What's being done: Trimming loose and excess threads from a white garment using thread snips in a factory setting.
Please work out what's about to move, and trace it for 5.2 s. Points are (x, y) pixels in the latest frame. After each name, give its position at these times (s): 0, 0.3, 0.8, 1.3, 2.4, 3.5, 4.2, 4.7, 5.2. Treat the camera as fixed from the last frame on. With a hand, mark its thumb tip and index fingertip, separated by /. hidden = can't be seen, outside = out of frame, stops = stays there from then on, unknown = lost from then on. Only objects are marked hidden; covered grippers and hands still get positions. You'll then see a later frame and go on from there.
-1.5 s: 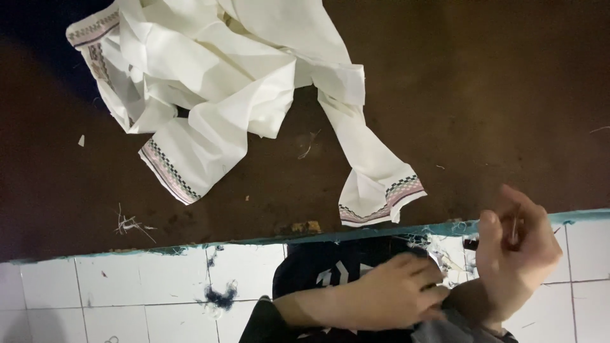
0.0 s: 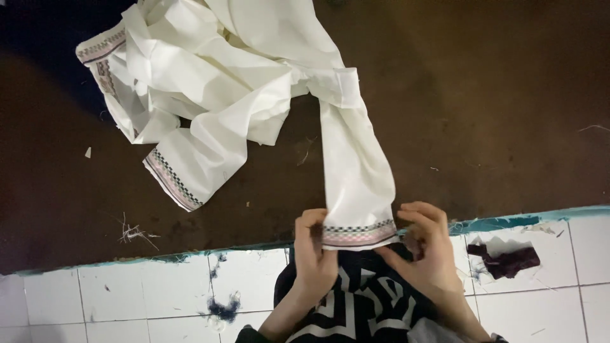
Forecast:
white shirt with patterned trim: (248, 86) (251, 85) (251, 85) (250, 83) (257, 82) (252, 101) (247, 85) (242, 67) (242, 60)
thread snips: (412, 238) (422, 239) (497, 213) (490, 200) (496, 197) (480, 200) (491, 199) (530, 212) outside
left hand: (335, 231)/(329, 219) (334, 247)/(325, 220) (347, 208)/(337, 170) (280, 115)/(258, 110) (228, 183)/(219, 177) (235, 230)/(200, 217) (376, 305)/(387, 295) (382, 252)/(391, 219) (322, 113)/(322, 117)
right hand: (380, 247)/(400, 215) (409, 236)/(408, 215) (464, 198)/(473, 197) (462, 190)/(469, 190) (468, 187)/(472, 184) (452, 184)/(454, 185) (463, 188)/(467, 184) (484, 190)/(494, 189) (539, 159)/(546, 149)

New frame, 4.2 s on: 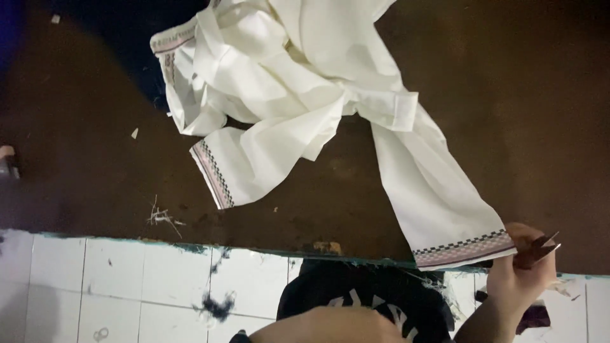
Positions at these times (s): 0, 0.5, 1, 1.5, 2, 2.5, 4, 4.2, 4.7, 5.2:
white shirt with patterned trim: (305, 95) (307, 80) (314, 72) (318, 100) (317, 100) (312, 87) (356, 125) (355, 132) (349, 130) (357, 128)
thread snips: (537, 251) (581, 273) outside (609, 213) (508, 189) (433, 171) (556, 214) (584, 196) (455, 77) (504, 185)
left hand: (393, 335)/(405, 328) (418, 284)/(433, 252) (383, 136)/(382, 140) (412, 256)/(412, 242) (190, 120)/(155, 111) outside (182, 106)/(181, 113) (265, 143)/(267, 147) (407, 105)/(396, 105) (425, 188)/(423, 191)
right hand: (506, 234)/(512, 231) (532, 241)/(542, 242) (604, 221)/outside (573, 200)/(588, 171) (409, 211)/(400, 195) (422, 175)/(412, 155) (527, 211)/(520, 190) (548, 181)/(539, 175) (432, 91)/(445, 101) (469, 182)/(475, 201)

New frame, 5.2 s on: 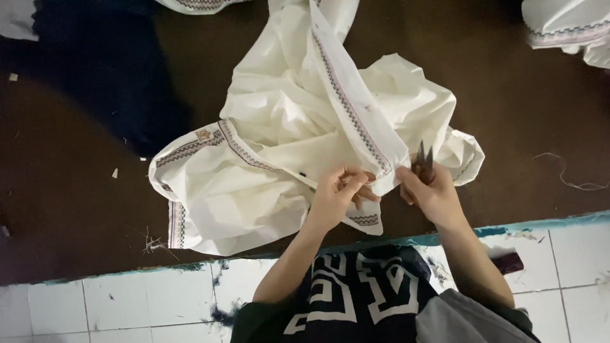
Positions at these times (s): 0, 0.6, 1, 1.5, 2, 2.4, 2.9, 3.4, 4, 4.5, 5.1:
thread snips: (424, 165) (399, 199) (397, 199) (433, 166) (442, 175) (397, 203) (433, 180) (426, 195) (428, 194) (438, 199) (391, 200)
left hand: (366, 178)/(367, 180) (367, 177)/(367, 183) (369, 182)/(368, 187) (369, 185)/(373, 186) (368, 182)/(372, 180) (365, 180)/(369, 181) (364, 182)/(364, 184) (348, 161)/(347, 160) (366, 183)/(364, 176) (370, 184)/(366, 186) (371, 192)/(369, 190)
right hand: (400, 167)/(406, 182) (395, 207)/(406, 197) (394, 202)/(400, 196) (407, 168)/(417, 189) (420, 174)/(423, 166) (394, 207)/(404, 198) (416, 180)/(427, 165) (403, 188)/(410, 187) (404, 189)/(407, 185) (415, 196)/(431, 184) (390, 208)/(396, 201)

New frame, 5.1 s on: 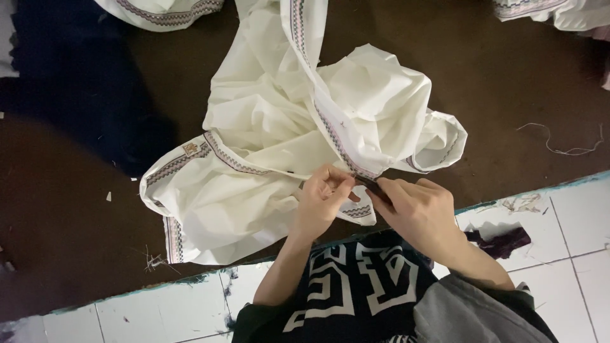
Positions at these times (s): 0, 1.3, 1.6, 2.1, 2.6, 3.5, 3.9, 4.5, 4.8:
white shirt with patterned trim: (291, 136) (290, 134) (290, 134) (288, 135) (288, 136) (286, 133) (279, 130) (290, 137) (283, 140)
thread snips: (374, 187) (524, 167) (469, 176) (365, 192) (445, 176) (382, 190) (517, 201) (353, 125) (393, 127)
left hand: (353, 182)/(352, 181) (467, 266)/(470, 256) (388, 214)/(381, 214) (342, 183)/(340, 183) (442, 262)/(431, 243) (275, 118)/(284, 124) (279, 158)/(286, 162) (288, 220)/(292, 198) (290, 220)/(288, 198)
right hand: (373, 195)/(378, 188) (504, 172)/(522, 154) (454, 187)/(465, 164) (365, 199)/(373, 190) (424, 176)/(437, 160) (389, 200)/(383, 187) (490, 197)/(505, 177) (353, 135)/(348, 103) (386, 132)/(385, 108)

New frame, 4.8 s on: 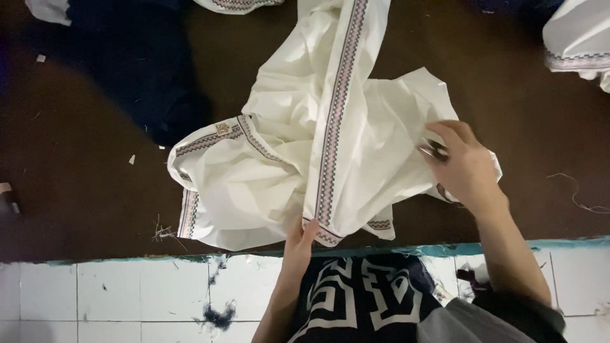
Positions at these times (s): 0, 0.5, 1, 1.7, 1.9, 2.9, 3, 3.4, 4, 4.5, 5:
white shirt with patterned trim: (324, 141) (329, 140) (339, 142) (340, 144) (357, 152) (321, 53) (316, 106) (339, 90) (334, 109) (338, 113) (360, 83)
thread snips: (435, 151) (553, 224) (501, 238) (411, 260) (394, 302) (464, 177) (470, 166) (491, 129) (586, 141) (460, 85) (492, 80)
left hand: (316, 220)/(315, 198) (338, 221)/(339, 204) (347, 222)/(346, 204) (376, 202)/(377, 204) (378, 84)/(360, 89) (227, 195)/(232, 177) (218, 219)/(225, 198) (235, 192)/(236, 198) (177, 197)/(183, 196) (223, 120)/(208, 104) (225, 94)/(213, 78)
right hand: (426, 154)/(432, 130) (542, 230)/(546, 223) (604, 295)/(595, 275) (398, 252)/(393, 232) (393, 299)/(363, 289) unknown

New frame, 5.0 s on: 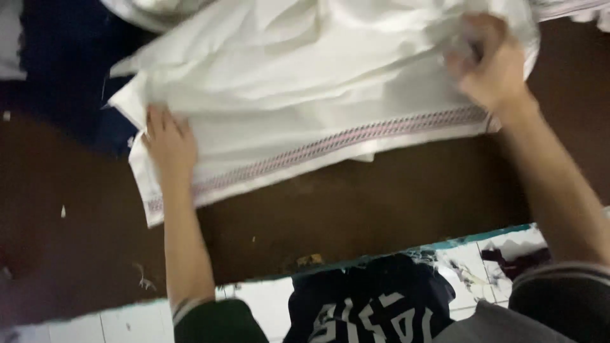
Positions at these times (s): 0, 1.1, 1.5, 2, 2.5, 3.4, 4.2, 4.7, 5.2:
white shirt with patterned trim: (319, 81) (328, 104) (322, 110) (324, 111) (324, 105) (320, 110) (318, 113) (310, 113) (309, 118)
thread snips: (467, 50) (547, 219) (477, 194) (469, 199) (453, 190) (407, 205) (403, 200) (372, 210) (341, 206)
left hand: (180, 120)/(166, 106) (190, 186)/(183, 176) (403, 199)/(413, 189) (412, 205)/(409, 204) (452, 291)/(443, 285) (368, 179)/(380, 179) (323, 187)/(324, 185) (329, 201)/(324, 201) (323, 203)/(321, 205)
right hand: (450, 54)/(465, 18) (533, 214)/(555, 195) (461, 202)/(475, 172) (453, 203)/(467, 178) (453, 197)/(450, 181) (406, 217)/(413, 204) (397, 210)/(407, 200) (370, 223)/(377, 207) (345, 218)/(354, 209)

